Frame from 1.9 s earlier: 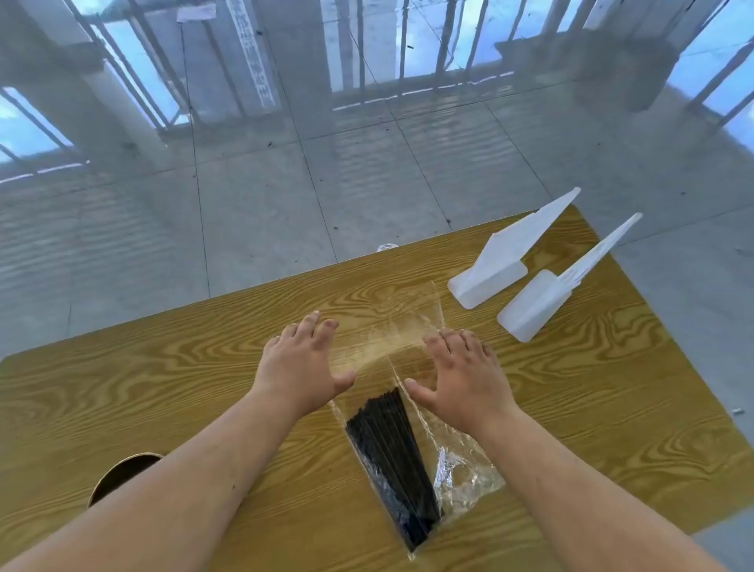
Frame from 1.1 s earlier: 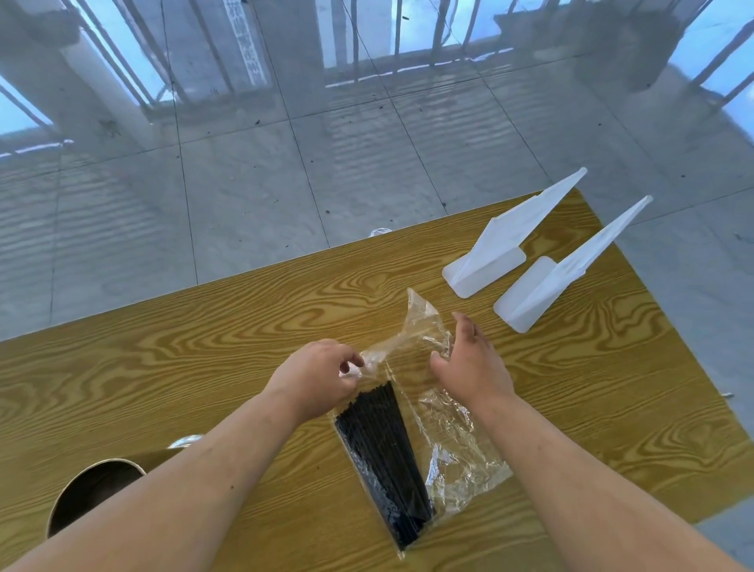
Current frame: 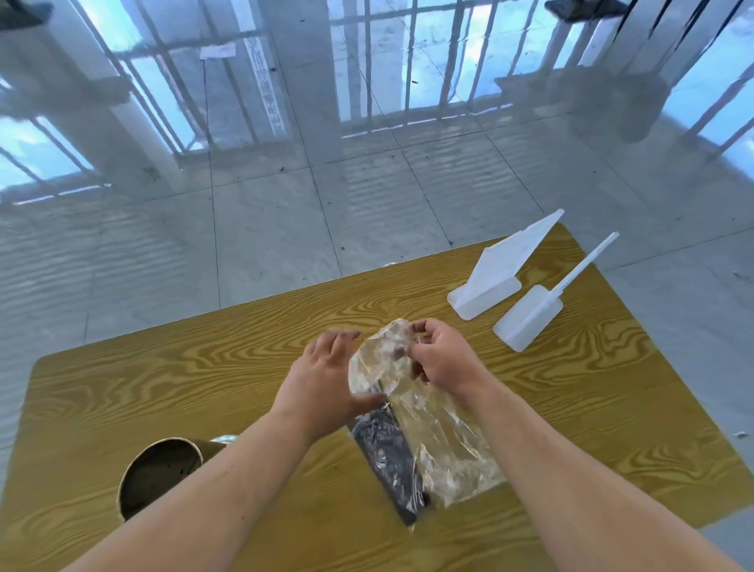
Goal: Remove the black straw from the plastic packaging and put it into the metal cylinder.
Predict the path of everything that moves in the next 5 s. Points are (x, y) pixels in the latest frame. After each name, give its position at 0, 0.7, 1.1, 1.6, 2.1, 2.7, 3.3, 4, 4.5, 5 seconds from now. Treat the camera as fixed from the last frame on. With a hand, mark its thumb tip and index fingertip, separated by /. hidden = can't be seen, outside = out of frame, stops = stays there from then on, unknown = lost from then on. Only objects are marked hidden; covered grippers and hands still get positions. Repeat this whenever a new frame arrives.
clear plastic bag: (418, 425) (203, 272) outside hidden hidden hidden hidden hidden outside outside
bundle of black straws: (389, 458) (128, 386) outside hidden hidden hidden hidden hidden hidden hidden
left hand: (392, 396)/(356, 324) (146, 243)/(136, 249) outside unknown
right hand: (405, 351)/(402, 338) (270, 231)/(313, 182) (42, 264)/(211, 253) outside unknown

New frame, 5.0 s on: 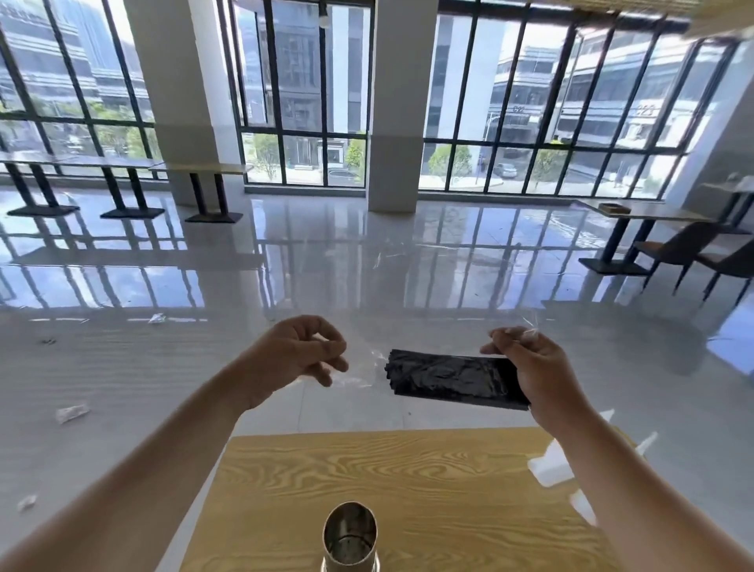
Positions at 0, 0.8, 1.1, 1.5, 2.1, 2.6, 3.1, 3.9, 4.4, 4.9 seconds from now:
clear plastic bag: (430, 324) (424, 304) (417, 279) (427, 300) (418, 400) (415, 431) (397, 435) (399, 435) (439, 407) (434, 360)
bundle of black straws: (457, 379) (456, 364) (457, 343) (459, 358) (470, 447) (477, 483) (441, 491) (356, 530) stops
left hand: (339, 350)/(337, 350) (307, 333)/(306, 346) (309, 326)/(300, 327) (354, 328)/(351, 323) (344, 431)/(345, 433) (346, 489)/(345, 493) (328, 496)/(332, 505) (323, 500)/(329, 508) (354, 477)/(351, 486) (366, 439)/(357, 448)
right hand: (495, 334)/(489, 337) (497, 320)/(489, 319) (505, 300)/(497, 303) (497, 309)/(490, 312) (487, 397)/(484, 401) (481, 429)/(476, 432) (450, 426)/(447, 432) (443, 413)/(442, 416) (504, 382)/(501, 386) (513, 353)/(508, 353)

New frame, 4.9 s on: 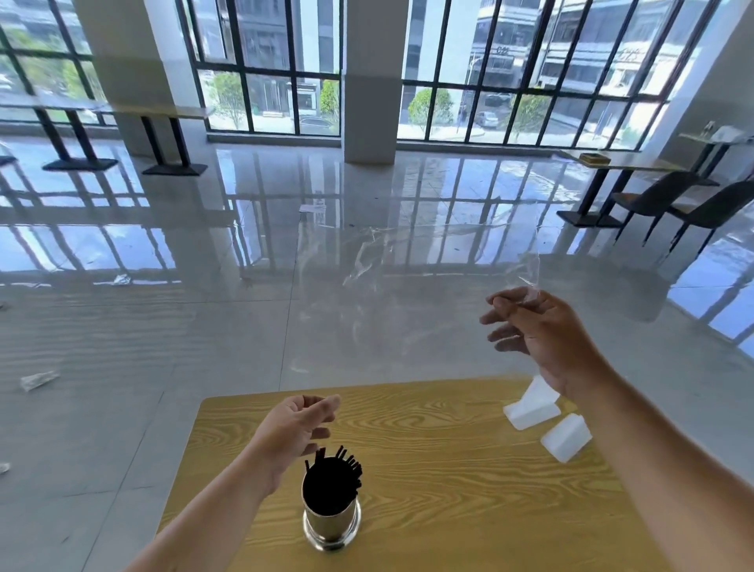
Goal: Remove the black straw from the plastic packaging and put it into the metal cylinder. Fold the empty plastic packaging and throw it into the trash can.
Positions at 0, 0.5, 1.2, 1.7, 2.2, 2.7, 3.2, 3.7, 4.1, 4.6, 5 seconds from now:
clear plastic bag: (412, 313) (330, 278) (256, 304) (194, 338) (228, 345) (294, 374) (415, 393) (478, 419) (499, 443) (511, 398) (487, 435)
left hand: (340, 398)/(331, 406) (302, 327)/(295, 325) (189, 294)/(198, 284) (135, 288)/(136, 273) (165, 310)/(173, 304) (242, 290)/(249, 293) (329, 281)/(343, 280) (381, 311)/(408, 316) (431, 381)/(428, 358) (442, 364)/(447, 362) (428, 479)/(431, 473)
right hand: (497, 302)/(491, 302) (409, 295)/(404, 291) (362, 287)/(363, 294) (286, 309)/(297, 318) (304, 314)/(304, 314) (377, 319)/(379, 315) (484, 296)/(474, 294) (547, 332)/(541, 336) (542, 401)/(539, 375) (568, 392)/(567, 389) (560, 491)/(551, 484)

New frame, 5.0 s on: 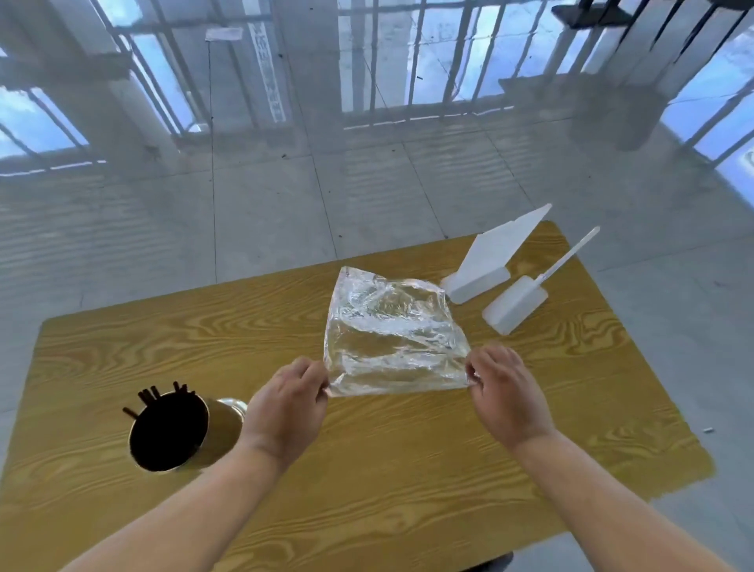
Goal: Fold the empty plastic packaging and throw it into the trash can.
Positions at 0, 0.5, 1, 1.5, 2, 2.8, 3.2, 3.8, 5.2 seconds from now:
clear plastic bag: (392, 336) (375, 357) (374, 353) (365, 363) (347, 375) stops
bundle of black straws: (168, 428) (168, 428) (168, 428) (168, 428) (168, 428) (186, 414) (201, 414) (223, 408) (223, 408)
small bunch of black straws: hidden hidden hidden hidden hidden hidden hidden (62, 420) outside
left hand: (318, 396)/(319, 390) (366, 432)/(361, 396) (363, 429)/(351, 391) (333, 413)/(334, 374) (180, 405)/(166, 362) (148, 444)/(151, 416) (141, 427)/(143, 428) (65, 399)/(53, 408) outside
right hand: (487, 386)/(476, 380) (400, 424)/(404, 401) (392, 420)/(394, 381) (350, 403)/(359, 360) (186, 431)/(199, 382) (122, 442)/(137, 430) (142, 438)/(149, 414) (150, 390)/(160, 385) (128, 419)/(142, 414)

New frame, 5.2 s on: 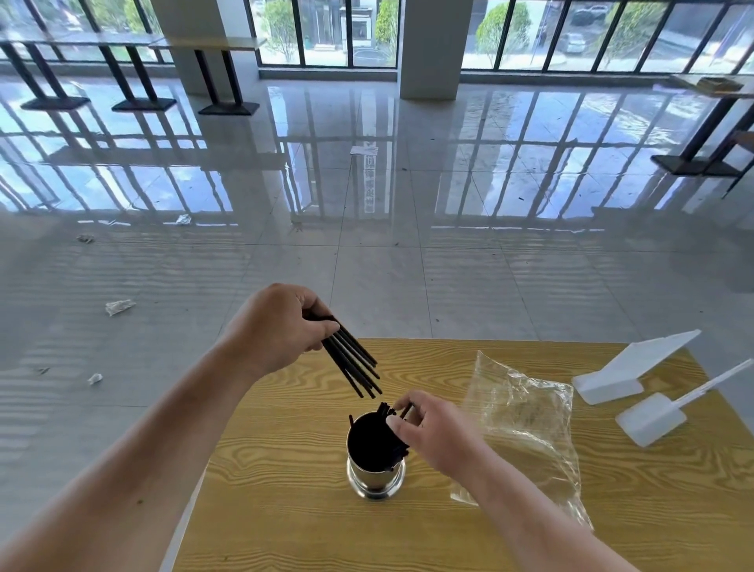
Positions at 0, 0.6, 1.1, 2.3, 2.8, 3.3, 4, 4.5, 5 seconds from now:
small bunch of black straws: (346, 351) (402, 342) (403, 379) hidden hidden hidden hidden hidden hidden
small bunch of black straws: hidden hidden hidden hidden hidden (398, 432) (378, 403) (370, 403) (376, 360)
left hand: (334, 327)/(329, 328) (351, 344)/(353, 346) (349, 407)/(341, 402) (400, 436)/(396, 418) (397, 437)/(387, 401) (398, 432)/(402, 425) (381, 398)/(382, 400) (375, 375)/(374, 374) (374, 331)/(373, 329)
right hand: (389, 416)/(393, 416) (411, 313)/(387, 333) (391, 363)/(404, 389) (420, 425)/(415, 433) (410, 423)/(407, 425) (420, 438)/(409, 437) (413, 423)/(402, 427) (412, 413)/(401, 417) (428, 400)/(413, 401)

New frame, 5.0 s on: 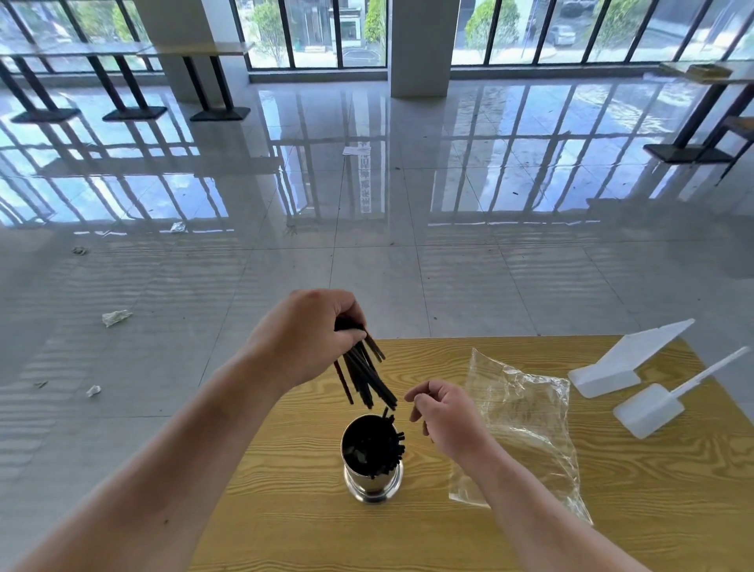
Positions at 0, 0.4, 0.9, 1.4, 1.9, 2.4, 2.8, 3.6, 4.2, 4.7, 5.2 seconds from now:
small bunch of black straws: (362, 363) (390, 338) (425, 364) (425, 367) (381, 375) hidden hidden hidden hidden hidden hidden
small bunch of black straws: hidden hidden hidden hidden hidden hidden hidden (344, 406) (405, 359) (393, 392) hidden
left hand: (359, 334)/(358, 333) (383, 331)/(383, 327) (400, 418)/(404, 408) (384, 438)/(379, 431) (351, 446)/(343, 436) (377, 473)/(360, 424) (383, 462)/(381, 443) (339, 382)/(335, 383) (347, 365)/(349, 362) (344, 418)/(335, 407) (397, 470)/(378, 421)
right hand: (420, 401)/(405, 403) (406, 337)/(353, 380) (410, 339)/(405, 350) (407, 342)/(407, 351) (357, 367)/(360, 374) (390, 391)/(390, 404) (399, 432)/(397, 435) (406, 405)/(398, 409) (396, 340)/(370, 357) (374, 379)/(388, 407) (408, 420)/(407, 422)

